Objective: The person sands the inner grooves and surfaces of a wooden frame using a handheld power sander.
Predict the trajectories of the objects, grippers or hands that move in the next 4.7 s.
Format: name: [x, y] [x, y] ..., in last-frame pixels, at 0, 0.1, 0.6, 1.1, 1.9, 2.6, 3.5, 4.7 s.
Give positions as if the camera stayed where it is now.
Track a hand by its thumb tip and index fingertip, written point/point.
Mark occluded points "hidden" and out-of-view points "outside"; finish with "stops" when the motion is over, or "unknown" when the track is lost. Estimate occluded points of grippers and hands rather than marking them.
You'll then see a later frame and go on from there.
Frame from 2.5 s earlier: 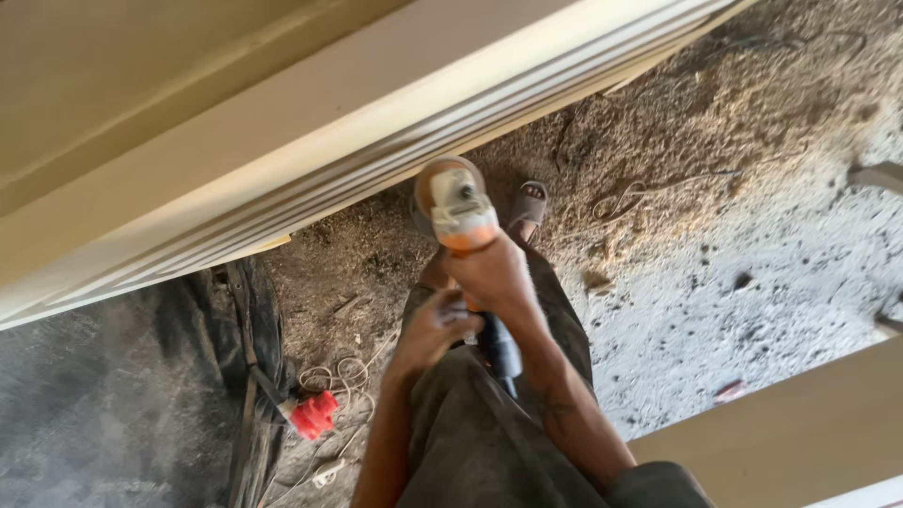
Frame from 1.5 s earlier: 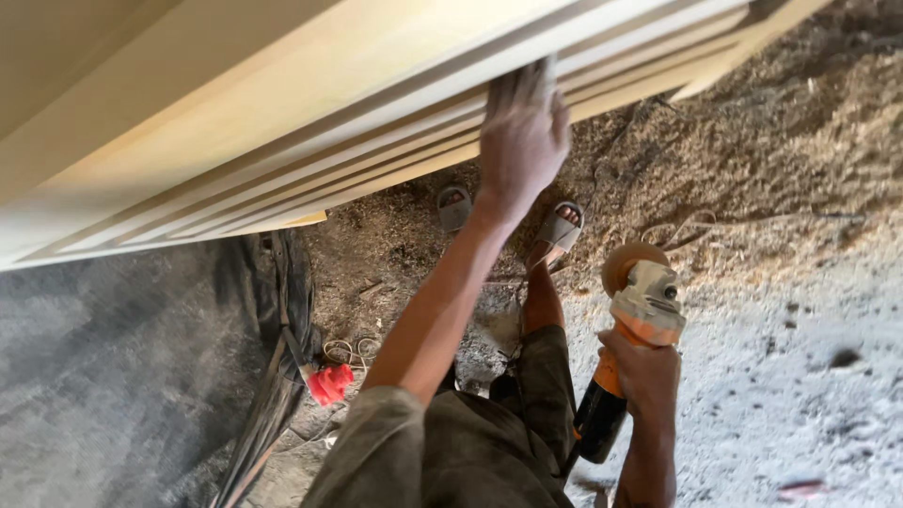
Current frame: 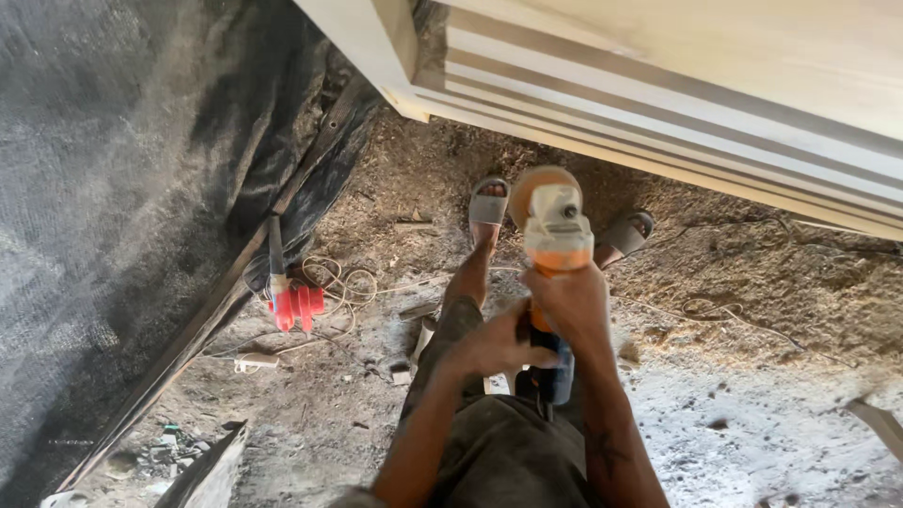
orange and grey power sander: [556, 275] [536, 257] [518, 234] [565, 236] [544, 220] [518, 209] [533, 210] [557, 204]
left hand: [557, 360]/[551, 300] [558, 339]/[546, 283] [547, 323]/[535, 276] [585, 324]/[577, 286] [557, 300]/[553, 266] [529, 291]/[527, 257] [533, 296]/[533, 264] [568, 290]/[562, 258]
right hand: [528, 277]/[543, 266] [511, 253]/[522, 236] [483, 223]/[502, 208] [537, 229]/[553, 218] [523, 208]/[545, 194] [491, 201]/[515, 195] [505, 197]/[526, 200] [522, 200]/[542, 198]

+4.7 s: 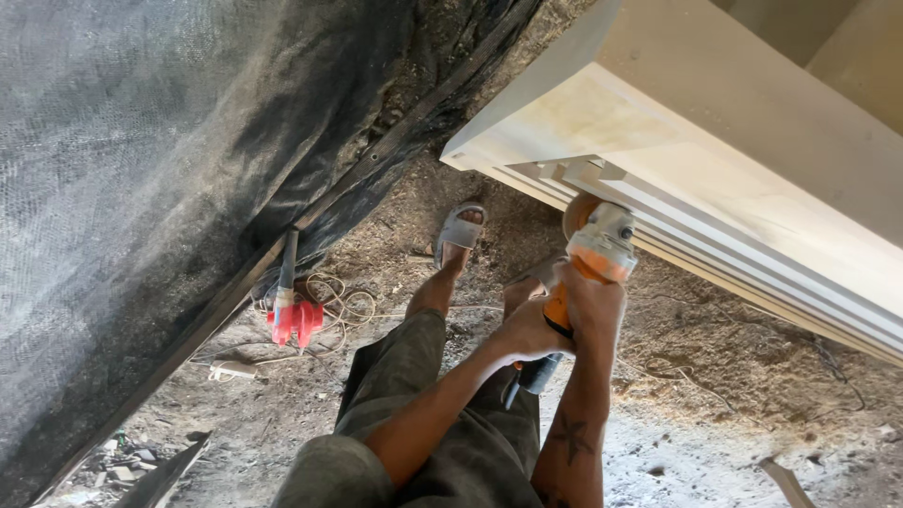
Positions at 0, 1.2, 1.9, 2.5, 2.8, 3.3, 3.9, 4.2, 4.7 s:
orange and grey power sander: [587, 279] [554, 279] [571, 284] [570, 282] [558, 278] [577, 299] [661, 345] [590, 301] [669, 353]
left hand: [579, 357]/[575, 324] [548, 353]/[546, 328] [554, 358]/[552, 332] [552, 354]/[552, 325] [539, 352]/[540, 324] [566, 368]/[566, 344] [639, 408]/[633, 382] [574, 368]/[571, 341] [654, 416]/[648, 393]
right hand: [562, 271]/[575, 270] [538, 268]/[548, 266] [559, 274]/[575, 270] [552, 264]/[563, 265] [545, 263]/[559, 258] [570, 287]/[582, 286] [648, 331]/[655, 330] [594, 293]/[606, 296] [674, 344]/[678, 346]

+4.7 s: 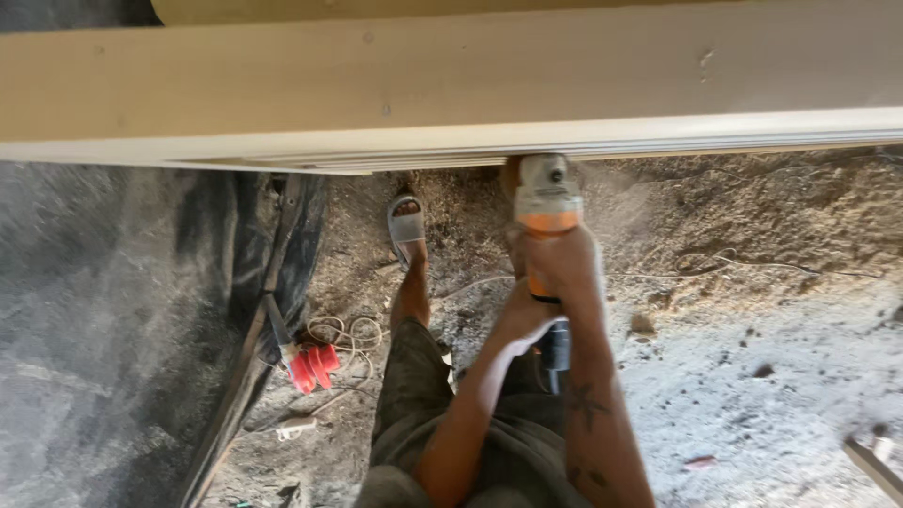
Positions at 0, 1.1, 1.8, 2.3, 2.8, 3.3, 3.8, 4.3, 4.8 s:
orange and grey power sander: [549, 241] [561, 249] [649, 243] [559, 237] [653, 238] [785, 247] [606, 253] [535, 264] [709, 269]
left hand: [579, 310]/[572, 288] [594, 309]/[584, 284] [656, 312]/[648, 296] [589, 305]/[575, 278] [682, 304]/[668, 283] [801, 320]/[783, 303] [623, 322]/[612, 300] [568, 330]/[558, 304] [733, 343]/[722, 317]
right hand: [526, 235]/[549, 230] [543, 246]/[558, 233] [630, 241]/[643, 240] [544, 239]/[561, 232] [641, 246]/[657, 228] [763, 245]/[776, 242] [590, 256]/[602, 247] [509, 270]/[530, 255] [684, 271]/[699, 268]

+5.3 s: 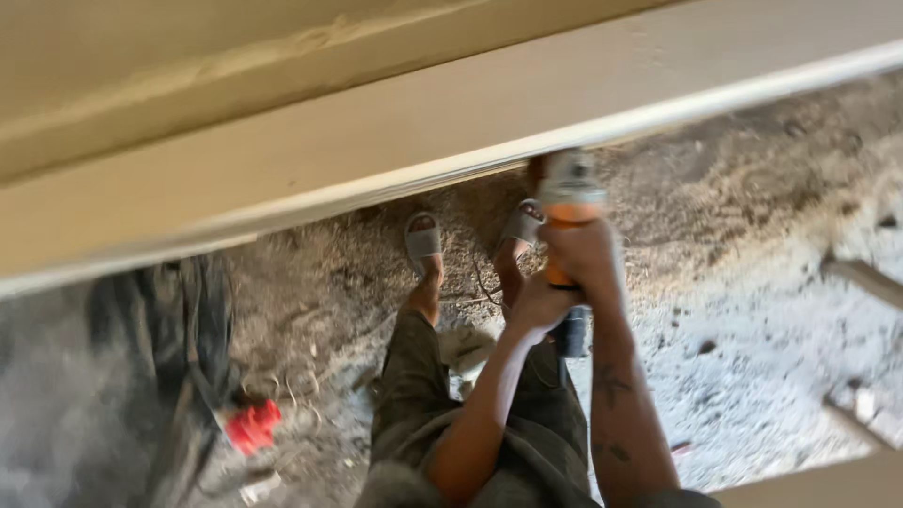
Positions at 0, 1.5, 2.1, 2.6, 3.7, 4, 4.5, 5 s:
orange and grey power sander: [570, 231] [644, 219] [625, 216] [628, 216] [613, 224] [657, 234] [572, 228] [606, 227]
left hand: [589, 299]/[581, 289] [659, 279]/[654, 266] [641, 273]/[635, 263] [639, 271]/[635, 263] [635, 280]/[626, 269] [668, 295]/[657, 283] [601, 286]/[588, 266] [644, 292]/[634, 278]
right hand: [543, 232]/[556, 228] [650, 216]/[664, 209] [631, 213]/[639, 211] [639, 212]/[654, 208] [618, 221]/[631, 216] [651, 228]/[659, 225] [560, 230]/[572, 217] [574, 232]/[594, 221]

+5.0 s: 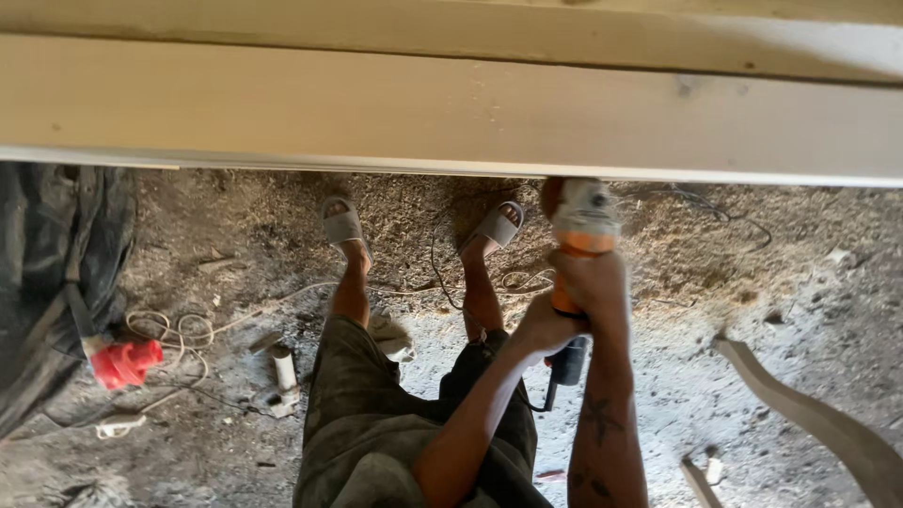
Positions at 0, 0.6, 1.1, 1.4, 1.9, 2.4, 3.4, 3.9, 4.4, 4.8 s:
orange and grey power sander: [581, 260] [528, 253] [395, 250] [402, 249] [575, 252] [668, 242] [464, 209] [348, 188] [271, 188] [255, 190]
left hand: [600, 333]/[590, 316] [548, 328]/[543, 312] [431, 315]/[427, 292] [438, 316]/[434, 291] [600, 318]/[591, 299] [687, 309]/[674, 292] [488, 286]/[484, 274] [385, 266]/[386, 255] [326, 255]/[326, 245] [307, 254]/[309, 241]
right hand: [554, 257]/[573, 251] [493, 249]/[518, 243] [356, 253]/[381, 244] [363, 249]/[389, 232] [550, 252]/[570, 248] [647, 244]/[662, 245] [431, 211]/[458, 205] [309, 194]/[338, 181] [217, 194]/[246, 186] [202, 195]/[233, 189]

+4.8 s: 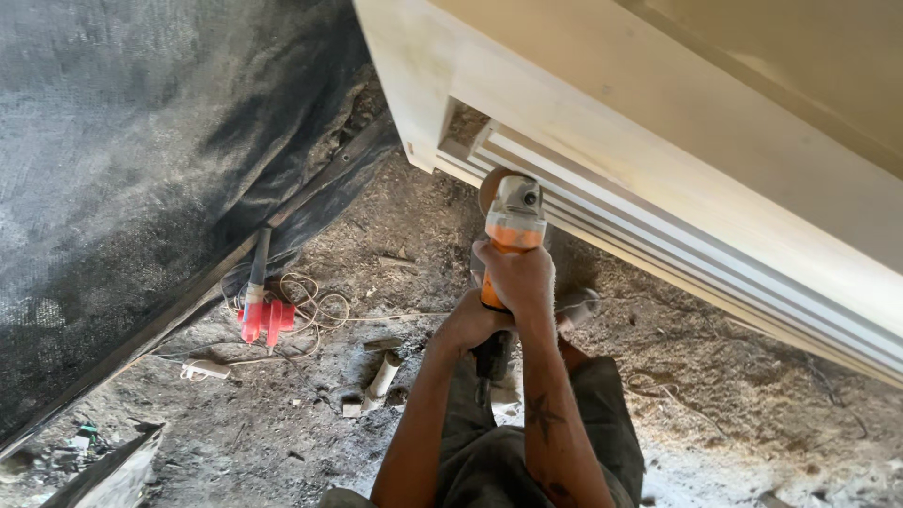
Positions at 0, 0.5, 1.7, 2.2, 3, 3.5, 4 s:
orange and grey power sander: [509, 254] [579, 289] [509, 253] [477, 239] [479, 242] [619, 322] [555, 333]
left hand: [518, 326]/[516, 310] [584, 366]/[577, 345] [500, 327]/[498, 310] [473, 318]/[470, 299] [472, 317]/[474, 293] [600, 392]/[591, 375] [546, 399]/[542, 373]
right hand: [481, 245]/[495, 245] [558, 282]/[574, 283] [483, 236]/[499, 241] [452, 225]/[468, 227] [463, 225]/[482, 225] [605, 312]/[612, 319] [544, 318]/[554, 317]

